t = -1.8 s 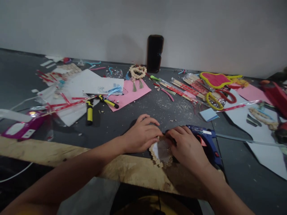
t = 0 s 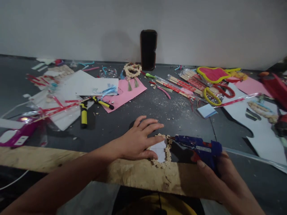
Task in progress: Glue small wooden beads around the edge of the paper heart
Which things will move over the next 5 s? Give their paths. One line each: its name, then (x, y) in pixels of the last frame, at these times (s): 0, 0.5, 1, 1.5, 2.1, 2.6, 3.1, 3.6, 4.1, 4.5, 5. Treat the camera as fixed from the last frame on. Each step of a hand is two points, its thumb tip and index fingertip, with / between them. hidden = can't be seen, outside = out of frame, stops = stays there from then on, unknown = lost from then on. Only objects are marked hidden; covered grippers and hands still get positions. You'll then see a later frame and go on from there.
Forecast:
blue hot glue gun: hidden (199, 149) (201, 150) (202, 149) (209, 139) (212, 141) stops
small wooden bead: (168, 137) (168, 137) (168, 137) (168, 137) (168, 137) (174, 132) (171, 134) (168, 136) (165, 137) (165, 137) (169, 140)

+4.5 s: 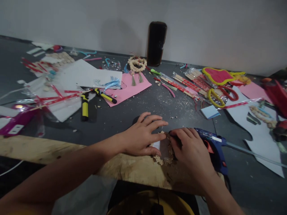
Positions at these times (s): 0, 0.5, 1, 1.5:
right hand: (172, 136)/(171, 135) (183, 145)/(178, 138) (178, 140)/(171, 140) (178, 140)/(172, 141)

